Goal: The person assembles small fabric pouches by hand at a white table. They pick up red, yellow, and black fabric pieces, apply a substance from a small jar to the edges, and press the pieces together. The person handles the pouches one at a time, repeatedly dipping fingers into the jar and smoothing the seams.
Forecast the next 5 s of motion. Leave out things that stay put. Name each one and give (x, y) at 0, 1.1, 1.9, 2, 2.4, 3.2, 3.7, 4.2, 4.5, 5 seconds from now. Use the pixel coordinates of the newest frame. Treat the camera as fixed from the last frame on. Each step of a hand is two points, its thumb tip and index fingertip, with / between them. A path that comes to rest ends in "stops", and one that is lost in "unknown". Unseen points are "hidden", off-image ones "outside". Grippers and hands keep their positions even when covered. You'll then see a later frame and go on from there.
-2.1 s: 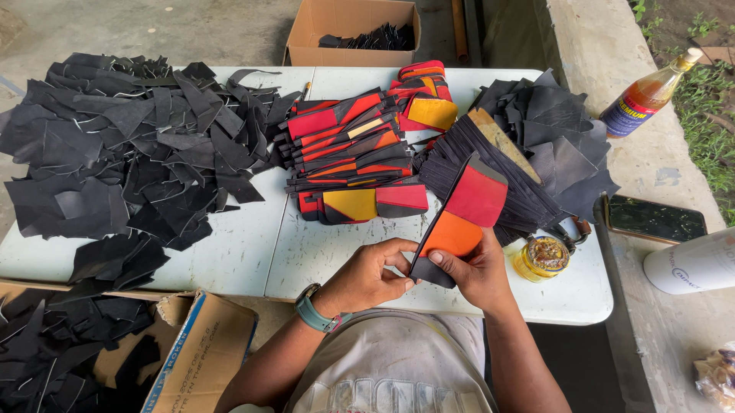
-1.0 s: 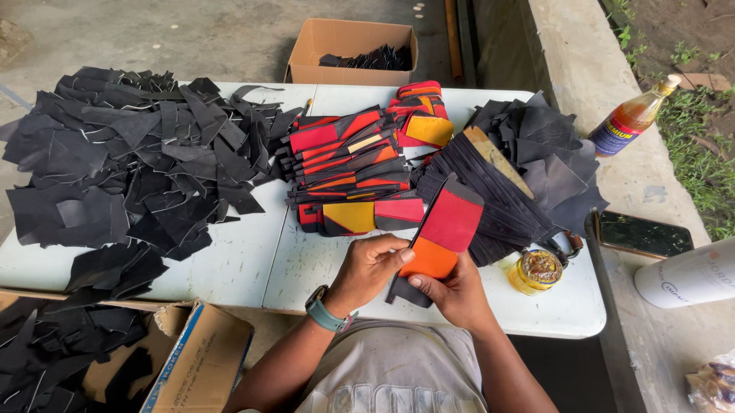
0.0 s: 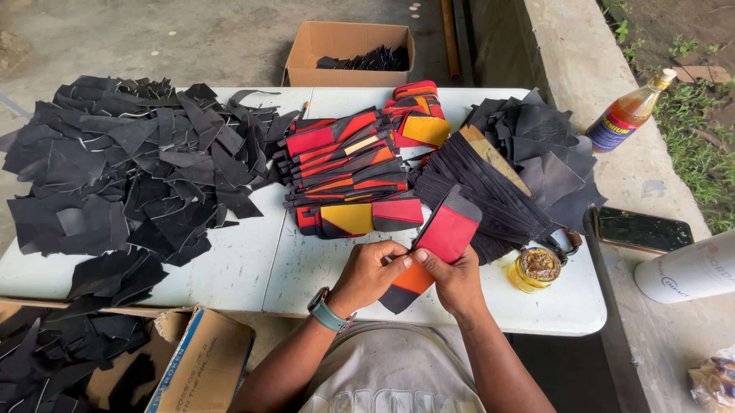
red, orange and black pouch panel: (431, 250) (459, 234) (455, 236) (455, 236) (454, 237) (440, 245) (443, 242) (426, 276) (395, 249) (366, 218)
left hand: (410, 259)/(407, 259) (412, 251)/(407, 255) (398, 263)/(397, 266) (402, 263)/(400, 263) (419, 253)/(415, 248) (420, 254)/(416, 240) (425, 254)/(420, 251) (412, 275)/(403, 277) (381, 244)/(377, 242) (349, 244)/(313, 193)
right hand: (419, 252)/(422, 240) (433, 237)/(443, 231) (442, 234)/(454, 218) (441, 235)/(452, 218) (439, 239)/(448, 226) (443, 238)/(443, 229) (436, 246)/(441, 234) (432, 259)/(442, 240) (428, 239)/(442, 221) (396, 231)/(418, 183)

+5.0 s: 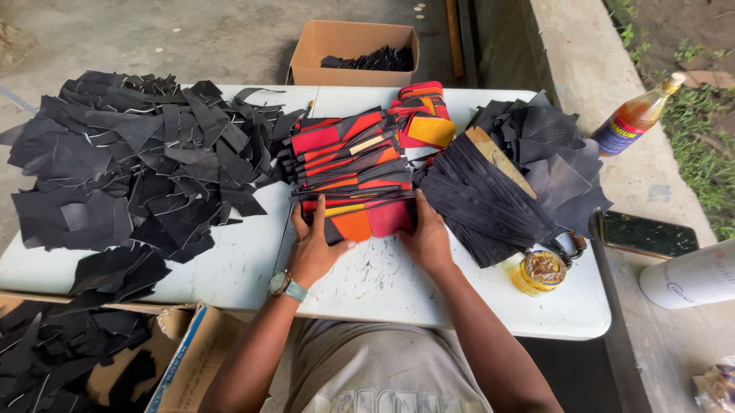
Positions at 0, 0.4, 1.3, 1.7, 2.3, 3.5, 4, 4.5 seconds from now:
yellow and black fabric piece: (431, 131) (431, 131) (434, 127) (435, 103) (424, 269) (409, 270) (409, 270) (431, 263)
small glass glue jar: (539, 274) (539, 274) (539, 274) (539, 274) (539, 274) (490, 298) (497, 277) (494, 262)
gold jar lid: (544, 268) (544, 268) (544, 268) (544, 268) (544, 268) (572, 288) (544, 299) (548, 285)
left hand: (352, 248)/(316, 196) (345, 237)/(308, 185) (422, 128)/(414, 109) (422, 113)/(413, 106) (406, 267)/(410, 247) (496, 329)/(497, 274) (499, 313)/(491, 244) (432, 290)/(428, 258)
right hand: (400, 235)/(422, 187) (395, 236)/(425, 183) (423, 229)/(457, 182) (429, 232)/(456, 189) (431, 282)/(446, 239) (536, 292)/(545, 261) (537, 308)/(556, 268) (531, 298)/(561, 254)

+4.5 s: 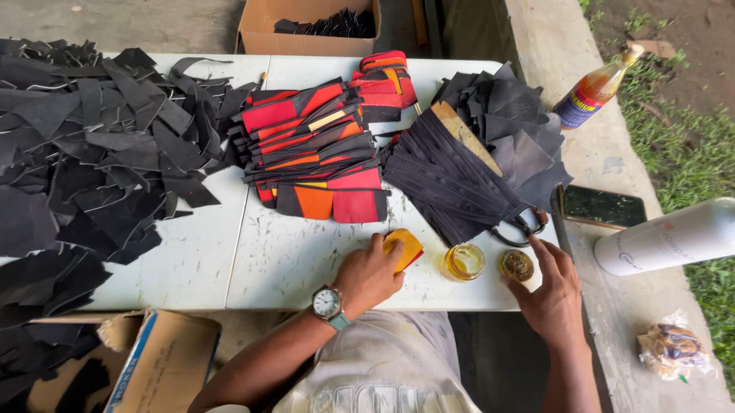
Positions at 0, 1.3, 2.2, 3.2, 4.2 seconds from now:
yellow and black fabric piece: (401, 248) (393, 257) (398, 255) (396, 260) (395, 262)
left hand: (402, 276)/(397, 243) (372, 284)/(381, 254) (391, 261)/(380, 244) (390, 262)/(397, 243) (390, 262)/(396, 244)
right hand: (500, 280)/(530, 236) (462, 279)/(467, 237) (498, 284)/(481, 249) (443, 314)/(421, 254) (441, 302)/(435, 272)

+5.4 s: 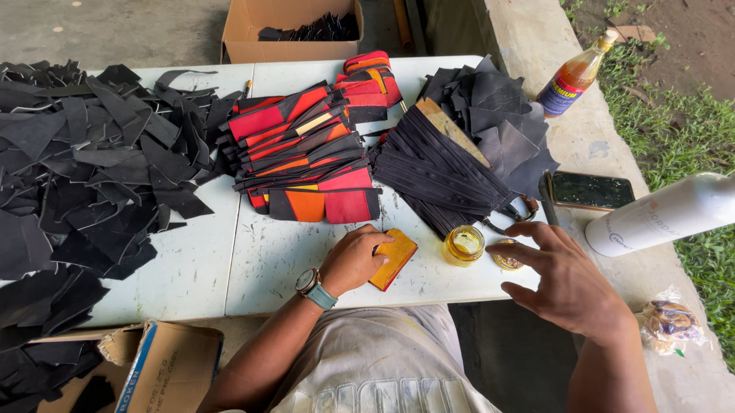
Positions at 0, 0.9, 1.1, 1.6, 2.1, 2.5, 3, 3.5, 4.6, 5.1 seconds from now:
yellow and black fabric piece: (392, 258) (390, 257) (389, 256) (391, 258) (393, 257) (393, 257) (349, 249) (320, 262) stops
left hand: (387, 259)/(389, 241) (387, 259)/(390, 239) (387, 258)/(390, 240) (387, 259)/(391, 240) (389, 260)/(391, 241) (389, 258)/(392, 239) (344, 250)/(344, 229) (392, 267)/(375, 244) (397, 252)/(404, 235) (397, 251)/(404, 231)
right hand: (502, 290)/(486, 250) (422, 321)/(393, 274) (419, 316)/(390, 278) (433, 294)/(409, 253) (439, 281)/(423, 242) (420, 297)/(397, 266) (475, 266)/(470, 231) (488, 269)/(464, 254) (468, 294)/(445, 245) (463, 280)/(440, 239)

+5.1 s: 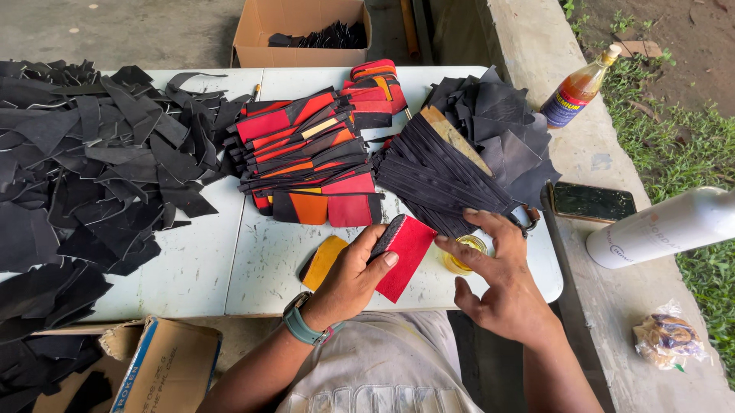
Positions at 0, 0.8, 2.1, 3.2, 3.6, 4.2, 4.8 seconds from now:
red and black fabric piece: (401, 257) (399, 260) (404, 244) (392, 227) (383, 238) stops
left hand: (396, 254)/(404, 236) (395, 256)/(401, 238) (402, 251)/(407, 230) (389, 234)/(392, 211) (381, 243)/(385, 223) (382, 246)/(385, 225) (383, 241)/(390, 223)
right hand: (460, 285)/(439, 244) (455, 282)/(426, 251) (471, 299)/(441, 247) (474, 291)/(458, 262) (466, 273)/(453, 252) (476, 277)/(448, 263) (492, 304)/(464, 262)

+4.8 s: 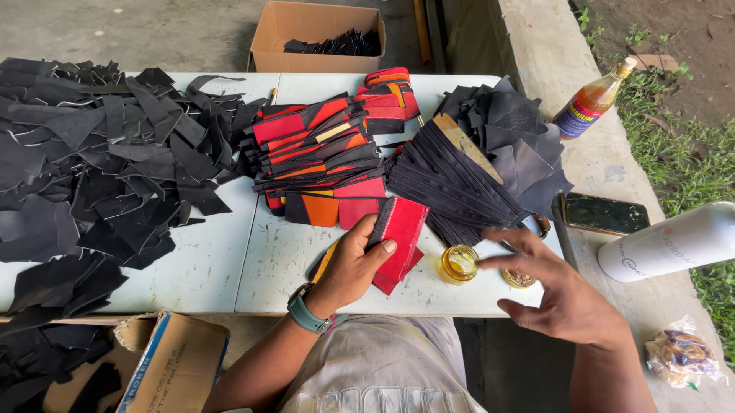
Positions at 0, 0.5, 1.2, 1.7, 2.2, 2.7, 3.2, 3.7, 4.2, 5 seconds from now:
red and black fabric piece: (397, 237) (408, 239) (393, 232) (327, 259) (321, 260) stops
red and black fabric piece: (400, 273) (400, 273) (400, 273) (400, 273) (400, 258) (408, 259) (394, 248) (402, 263) (408, 262) (387, 247)
left hand: (394, 242)/(401, 225) (404, 246)/(411, 228) (386, 236)/(390, 225) (327, 260)/(322, 234) (393, 265)/(379, 245) (401, 269)/(389, 244) (396, 248)/(393, 234) (409, 256)/(417, 234) (411, 257)/(419, 233) (394, 245)/(398, 220)
right hand: (501, 309)/(474, 266) (460, 288)/(425, 248) (443, 309)/(411, 281) (468, 287)/(460, 257) (472, 294)/(455, 268) (490, 292)/(468, 261) (495, 301)/(478, 271) (466, 297)/(440, 237) (467, 290)/(430, 253) (468, 294)/(449, 262)

